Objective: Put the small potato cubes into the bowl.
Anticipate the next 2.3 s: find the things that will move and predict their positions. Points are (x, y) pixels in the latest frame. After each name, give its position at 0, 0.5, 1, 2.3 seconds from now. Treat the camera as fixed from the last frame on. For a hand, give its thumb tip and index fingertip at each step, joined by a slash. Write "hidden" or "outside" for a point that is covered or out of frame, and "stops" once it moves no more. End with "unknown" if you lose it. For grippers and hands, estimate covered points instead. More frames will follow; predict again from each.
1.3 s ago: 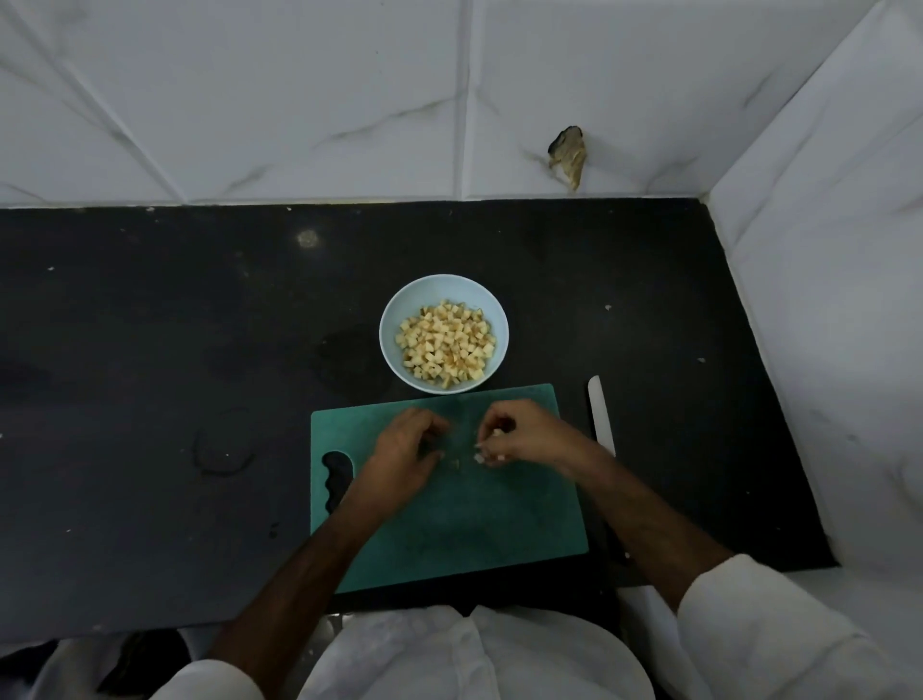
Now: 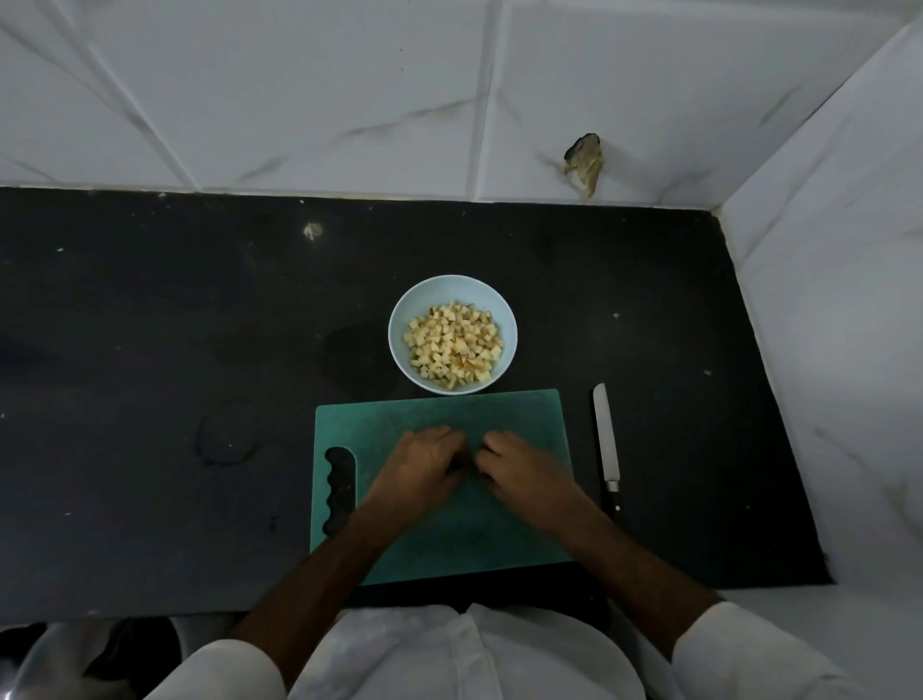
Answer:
small bunch of potato cubes: (459, 459) (428, 371) (425, 354) hidden
small bunch of potato cubes: (480, 462) (522, 438) (481, 343) hidden
single small potato cube: hidden (507, 477) (507, 477) (473, 326)
left hand: (456, 472)/(461, 465) (445, 377)/(446, 363) (418, 367)/(427, 349) (414, 352)/(422, 320)
right hand: (488, 482)/(484, 471) (516, 438)/(513, 433) (491, 347)/(476, 338) (487, 325)/(480, 317)

